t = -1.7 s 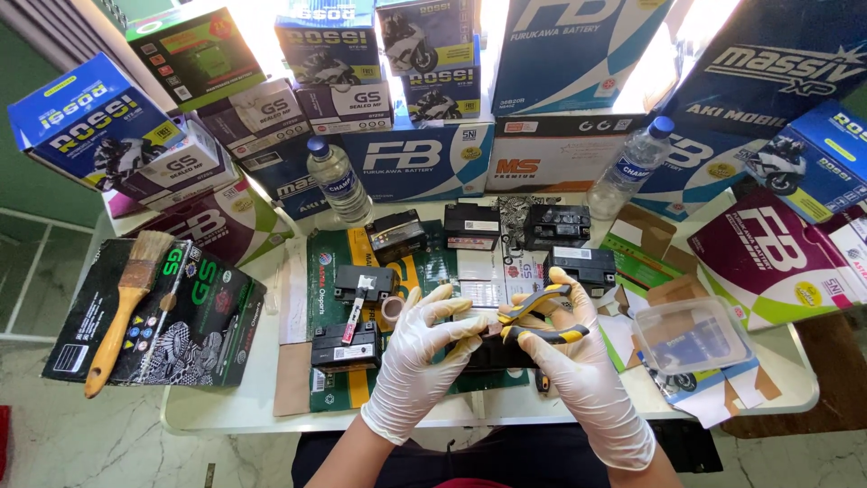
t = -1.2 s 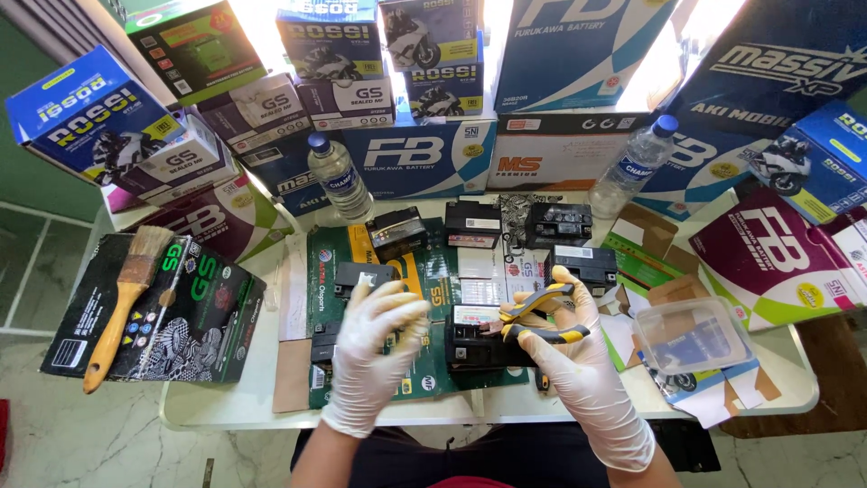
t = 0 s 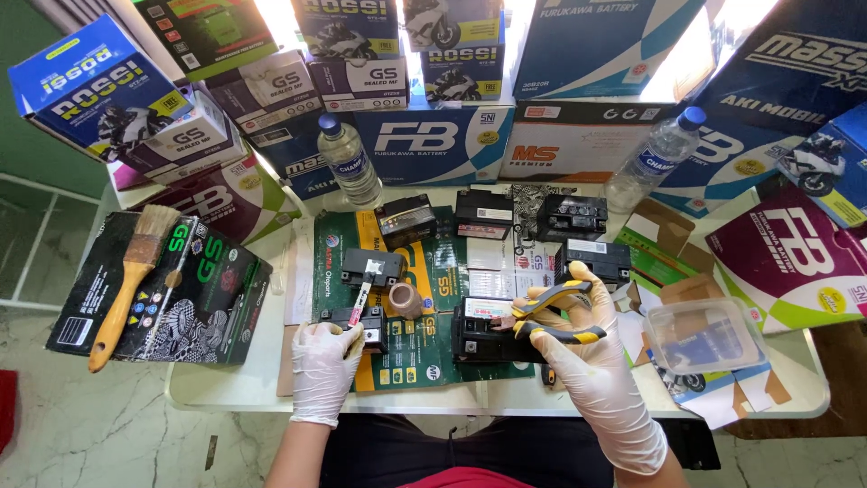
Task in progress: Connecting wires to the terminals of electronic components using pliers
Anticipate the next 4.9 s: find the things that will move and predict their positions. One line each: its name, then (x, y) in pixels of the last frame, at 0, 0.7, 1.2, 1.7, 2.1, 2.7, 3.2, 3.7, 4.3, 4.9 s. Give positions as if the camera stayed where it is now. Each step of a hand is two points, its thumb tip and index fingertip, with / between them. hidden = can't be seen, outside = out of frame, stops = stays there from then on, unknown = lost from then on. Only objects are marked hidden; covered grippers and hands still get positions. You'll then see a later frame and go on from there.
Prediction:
yellow and black pliers: (545, 317) (546, 316) (547, 318) (549, 317) (555, 319) (561, 327) (551, 332) (555, 332) (550, 335) (546, 349)
left hand: (363, 335)/(362, 332) (362, 340)/(362, 325) (440, 348)/(423, 296) (499, 338)/(487, 287) (492, 337)/(482, 292) (492, 338)/(483, 291) (493, 338)/(483, 295) (492, 336)/(489, 300) (472, 335)/(490, 299) (474, 338)/(489, 300)
right hand: (539, 333)/(569, 270) (539, 334)/(569, 269) (545, 331)/(573, 268) (566, 329)/(577, 269) (572, 330)/(592, 275) (559, 349)/(601, 277) (538, 358)/(573, 284) (548, 351)/(584, 288) (541, 356)/(579, 296) (530, 380)/(580, 325)

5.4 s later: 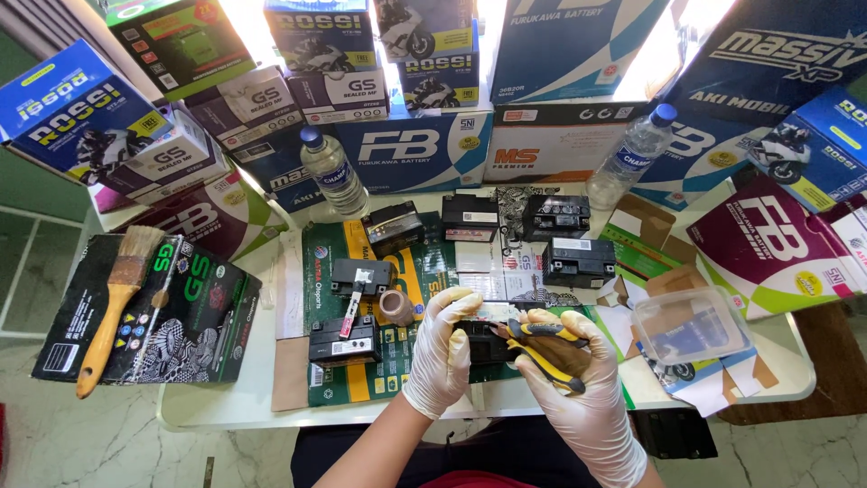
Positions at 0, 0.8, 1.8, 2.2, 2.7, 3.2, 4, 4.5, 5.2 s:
yellow and black pliers: (535, 344) (534, 339) (531, 350) (533, 355) (531, 357) (530, 360) (532, 360) (534, 361) (544, 365)
left hand: (461, 335)/(476, 299) (458, 336)/(476, 300) (462, 334)/(476, 300) (463, 336)/(476, 300) (463, 334)/(475, 298) (475, 337)/(481, 316) (483, 331)/(482, 319) (487, 331)/(489, 321) (490, 360)/(487, 346)
right hand: (521, 372)/(562, 322) (517, 361)/(559, 309) (516, 370)/(549, 322) (516, 371)/(555, 321) (512, 372)/(552, 343) (513, 373)/(556, 355) (513, 373)/(557, 355) (514, 374)/(559, 351) (541, 372)/(577, 353)

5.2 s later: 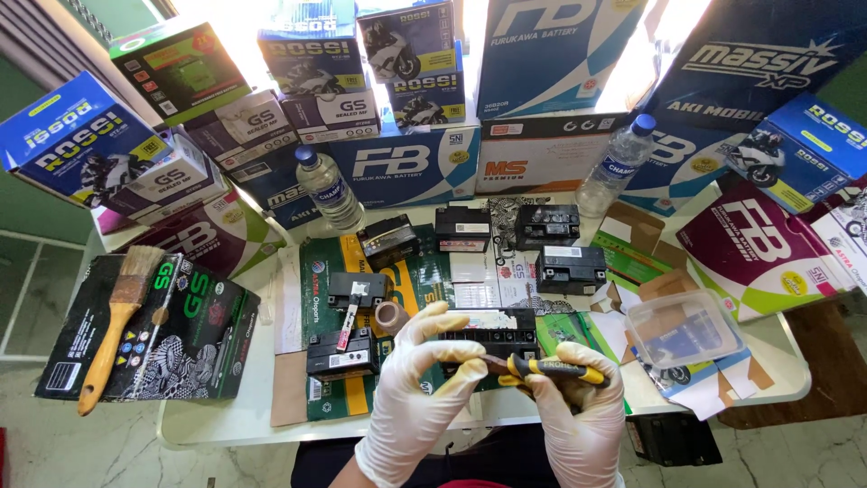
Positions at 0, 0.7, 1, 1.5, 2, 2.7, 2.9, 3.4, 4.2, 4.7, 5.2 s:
yellow and black pliers: (536, 370) (519, 358) (514, 322) stops
left hand: (481, 365)/(477, 351) (400, 375)/(391, 365) (344, 362)/(337, 349) (339, 360)/(328, 332) (346, 358)/(334, 328) (347, 357)/(335, 331) (344, 359)/(334, 333) (346, 359)/(332, 334) (344, 359)/(329, 334) (345, 361)/(346, 342) (344, 368)/(350, 343)
right hand: (534, 377)/(569, 358) (513, 370)/(539, 340) (514, 338)/(537, 308) (502, 331)/(523, 301) stops

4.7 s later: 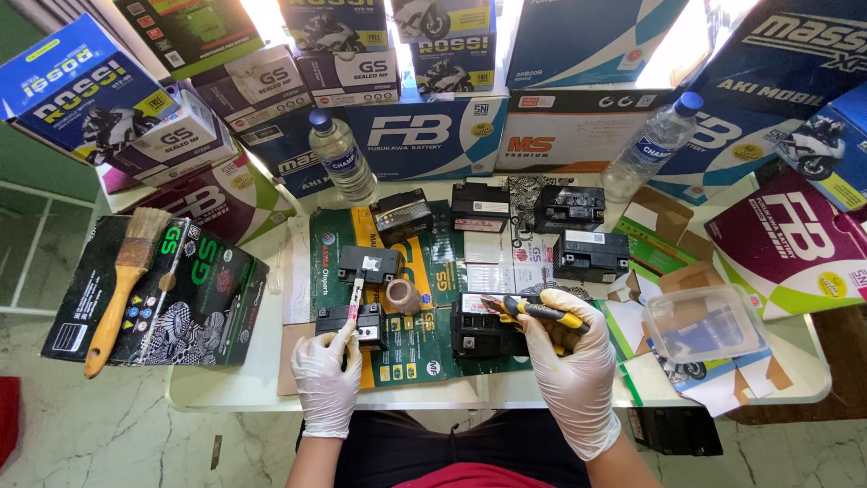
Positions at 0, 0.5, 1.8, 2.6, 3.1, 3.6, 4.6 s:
yellow and black pliers: (530, 310) (530, 311) (529, 310) (530, 310) (529, 310) (579, 302) (576, 324)
left hand: (353, 340)/(354, 321) (351, 346)/(358, 322) (346, 350)/(351, 329) (341, 351)/(344, 333) (347, 346)/(344, 326) (439, 350)/(415, 313) (531, 352)/(502, 290)
right hand: (524, 325)/(554, 296) (524, 326)/(553, 296) (524, 325)/(553, 297) (524, 325)/(554, 296) (524, 326)/(553, 296) (586, 303)/(603, 282) (574, 339)/(608, 276)

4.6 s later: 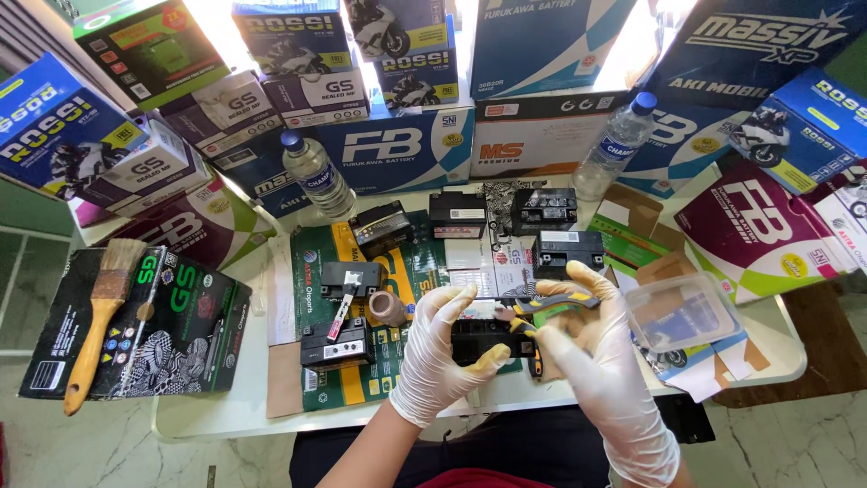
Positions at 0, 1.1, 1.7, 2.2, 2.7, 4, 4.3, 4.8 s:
left hand: (505, 349)/(471, 291) (504, 350)/(470, 289) (504, 353)/(471, 289) (503, 355)/(473, 297) (503, 357)/(479, 324) stops
right hand: (544, 333)/(572, 270) (527, 363)/(570, 269) (535, 343)/(562, 267) (537, 352)/(563, 285) (539, 362)/(575, 284) (531, 352)/(564, 287) (532, 348)/(552, 297) (538, 342)/(551, 303)

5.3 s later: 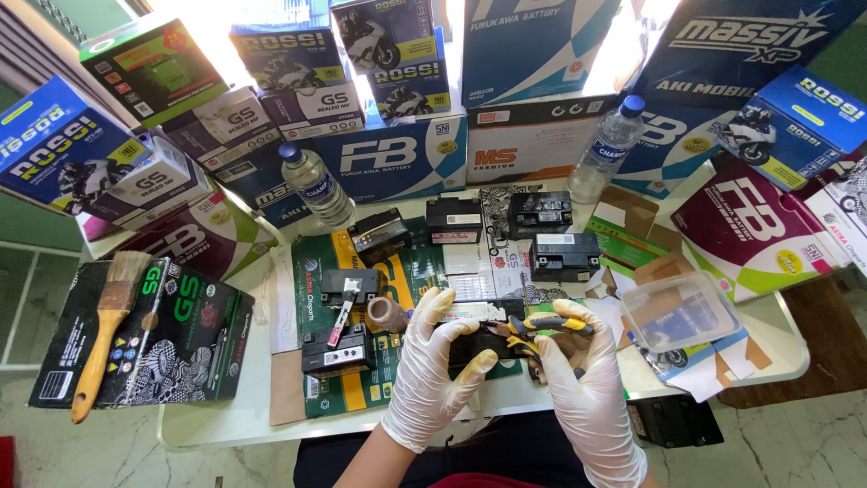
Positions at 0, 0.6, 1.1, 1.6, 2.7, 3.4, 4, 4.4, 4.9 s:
left hand: (489, 356)/(471, 322) (489, 355)/(476, 324) (487, 355)/(476, 323) (476, 349)/(468, 339) (344, 360)/(339, 340) (323, 361)/(311, 331) (328, 358)/(312, 325) (324, 361)/(309, 327) (321, 363)/(313, 330)

